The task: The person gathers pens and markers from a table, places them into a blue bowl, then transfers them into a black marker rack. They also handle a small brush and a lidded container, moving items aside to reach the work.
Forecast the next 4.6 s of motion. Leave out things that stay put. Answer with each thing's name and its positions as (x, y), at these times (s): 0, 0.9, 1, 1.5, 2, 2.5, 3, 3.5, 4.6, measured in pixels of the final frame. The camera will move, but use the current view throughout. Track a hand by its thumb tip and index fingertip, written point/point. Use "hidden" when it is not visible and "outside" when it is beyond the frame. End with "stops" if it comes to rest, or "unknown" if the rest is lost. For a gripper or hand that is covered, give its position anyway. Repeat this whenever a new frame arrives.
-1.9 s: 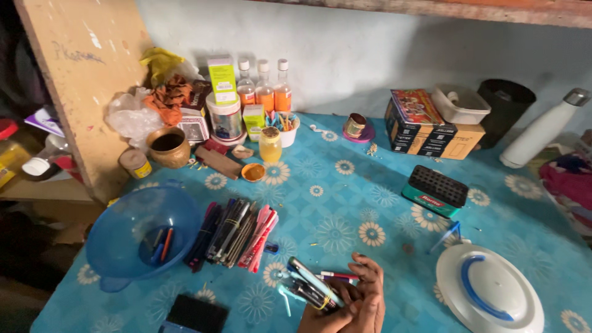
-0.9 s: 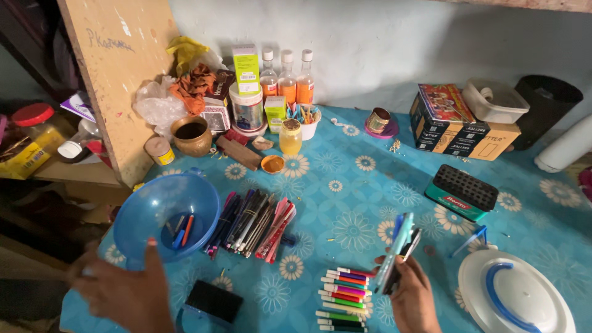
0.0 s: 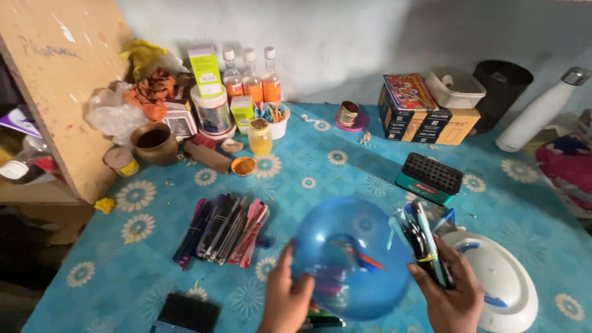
blue plastic bowl: (352, 257) (405, 269) stops
bundle of teal, blue and black pens: (423, 245) (392, 261) (391, 262) (386, 251) stops
bundle of black and grey pens: (216, 227) (216, 227) (216, 227) (221, 209) (397, 266) (380, 265) (391, 279) stops
bundle of red and pink pens: (249, 233) (249, 233) (249, 233) (249, 233) (249, 233) (258, 213) (286, 226) (416, 235) (406, 254)
bunch of multicoloured pens and pencils: (232, 234) (232, 234) (232, 234) (232, 234) (232, 234) (232, 234) (232, 234) (232, 234) (230, 220)
left hand: (306, 273)/(296, 234) (314, 257)/(291, 231) (266, 242)/(245, 217) (224, 217)/(214, 226) (387, 310)/(385, 272) (275, 238)/(263, 225) (290, 241)/(282, 228) (314, 260)/(316, 240) (237, 242)/(213, 234)
right hand: (412, 266)/(435, 241) (397, 284)/(398, 253) (397, 272)/(402, 245) (405, 264)/(408, 248) (381, 271)/(387, 244) (383, 280)/(380, 252) (405, 271)/(405, 250) (433, 263)/(429, 238) (419, 264)/(420, 250)

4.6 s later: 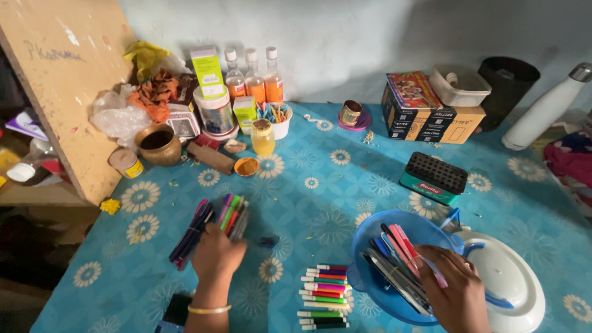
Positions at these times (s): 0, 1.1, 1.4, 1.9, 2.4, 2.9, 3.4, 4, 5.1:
bundle of red and pink pens: (409, 253) (396, 244) stops
bunch of multicoloured pens and pencils: (232, 218) (416, 260) (410, 260) (403, 253) (386, 246) (406, 268) stops
bundle of dark blue and purple pens: (191, 234) (191, 234) (191, 234) (191, 234) (198, 222) (242, 217) (433, 229) (415, 249) (424, 256)
left hand: (239, 240)/(215, 232) (401, 304)/(382, 269) (403, 320)/(378, 270) (325, 267)/(309, 236) (194, 233)/(171, 222) (239, 239)/(235, 236) (370, 233)/(367, 211) (355, 259)/(361, 240) (268, 250)/(266, 234)
right hand: (422, 264)/(423, 249) (442, 260)/(440, 234) (437, 263)/(427, 242) (393, 284)/(399, 243) (397, 272)/(394, 245) (416, 263)/(418, 247) (431, 256)/(441, 221) (420, 272)/(411, 257) (489, 269)/(490, 257)

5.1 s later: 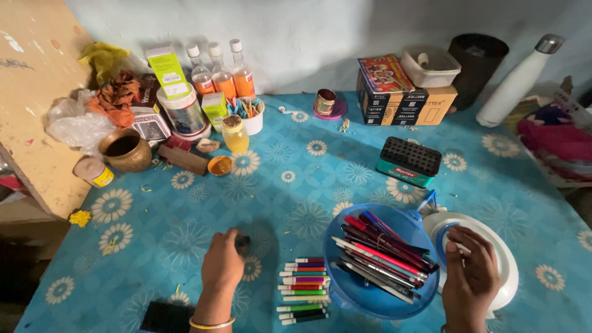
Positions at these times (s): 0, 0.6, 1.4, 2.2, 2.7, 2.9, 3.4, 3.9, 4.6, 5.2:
blue plastic bowl: (381, 261) (378, 258) (294, 217) (190, 237) (178, 247) (175, 250) (178, 248) (177, 246) (154, 254) (154, 254)
white lid with blue handle: (470, 261) (470, 261) (466, 253) (341, 194) (169, 248) (159, 247) (161, 246) (165, 246) (143, 252) (143, 252)
small blue brush with black bristles: (166, 318) (166, 318) (166, 318) (166, 318) (166, 318) (166, 318) (166, 318) (166, 318) (173, 328) outside
left hand: (242, 247)/(239, 231) (343, 280)/(343, 249) (250, 243)/(235, 208) (145, 267)/(126, 239) (118, 267)/(121, 260) (129, 266)/(116, 262) (145, 267)/(115, 267) (163, 283)/(133, 260) (161, 328)/(129, 319) (165, 328)/outside
right hand: (453, 246)/(454, 235) (479, 250)/(486, 241) (453, 265)/(459, 266) (365, 207)/(367, 202) (164, 251)/(168, 245) (145, 253)/(146, 243) (158, 260)/(156, 251) (295, 225)/(297, 216) (362, 244)/(359, 235) outside

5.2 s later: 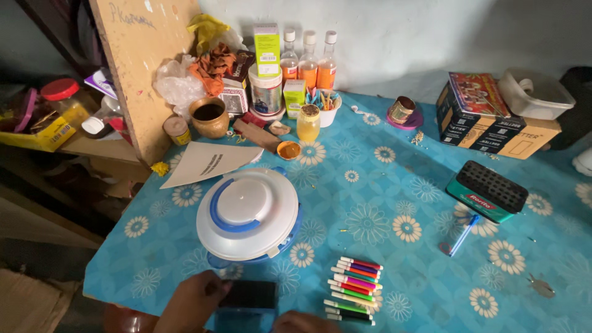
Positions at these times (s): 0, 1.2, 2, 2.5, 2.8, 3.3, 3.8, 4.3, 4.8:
small blue brush with black bristles: (246, 305) (559, 211) (472, 194) (388, 203) (444, 200) (384, 213) (346, 226) (348, 237) (346, 241)
green and black Rorito marker rack: (487, 191) (491, 197) (424, 209) (346, 229) (330, 226) (324, 227) (323, 231) (331, 245) (329, 244)
left hand: (228, 289)/(219, 294) (312, 255)/(308, 228) (313, 240)/(285, 214) (339, 246)/(319, 200) (300, 216)/(319, 203) (292, 210)/(315, 198) (295, 212)/(312, 193) (306, 216)/(328, 203) (306, 215)/(330, 200)
right hand: (287, 332)/(281, 328) (488, 203)/(570, 174) (426, 230)/(443, 180) (357, 241)/(358, 203) (430, 202)/(423, 218) (415, 210)/(409, 226) (348, 239)/(356, 219) (356, 251)/(356, 234) (351, 254)/(349, 237)

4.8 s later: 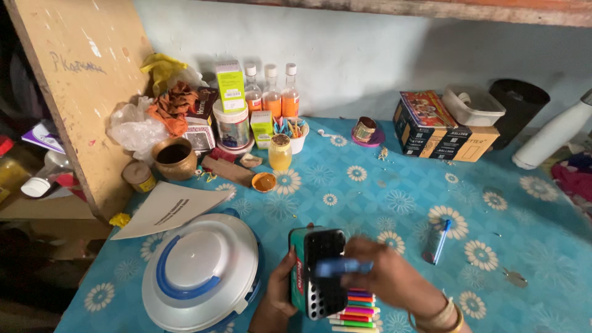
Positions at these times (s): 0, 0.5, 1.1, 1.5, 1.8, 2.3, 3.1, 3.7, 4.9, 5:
small blue brush with black bristles: (338, 268) (335, 287) (385, 234) (343, 264) (360, 244) (342, 285) (359, 281) (370, 269) (405, 237) (414, 238)
green and black Rorito marker rack: (317, 272) (312, 269) (314, 272) (305, 256) (321, 270) (304, 258) (302, 254) (322, 242) (335, 247) (332, 246)
left hand: (291, 246)/(312, 226) (286, 244)/(306, 224) (289, 248)/(310, 227) (281, 246)/(295, 223) (297, 250)/(312, 227) (279, 242)/(293, 220) (278, 246)/(282, 222) (291, 251)/(298, 239) (321, 272)/(328, 244) (319, 267)/(325, 242)
right hand: (345, 281)/(340, 264) (352, 297)/(327, 281) (381, 243)/(390, 237) (347, 273)/(355, 269) (360, 248)/(367, 247) (355, 304)/(363, 291) (369, 291)/(373, 284) (372, 277)/(375, 267) (402, 249)/(406, 246) (409, 251)/(413, 247)

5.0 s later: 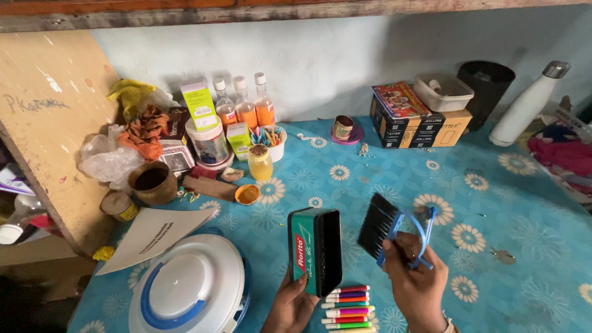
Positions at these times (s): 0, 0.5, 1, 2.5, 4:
small blue brush with black bristles: (390, 233) (364, 245) (370, 245) (367, 241) (359, 246)
green and black Rorito marker rack: (315, 252) (326, 254) (326, 261) (310, 249) (292, 238)
left hand: (304, 275)/(309, 249) (311, 280)/(313, 248) (312, 289)/(316, 249) (294, 274)/(299, 246) (281, 262)/(291, 245)
right hand: (387, 247)/(391, 242) (365, 250)/(367, 251) (382, 248)/(378, 245) (372, 250)/(373, 246) (379, 257)/(378, 252)

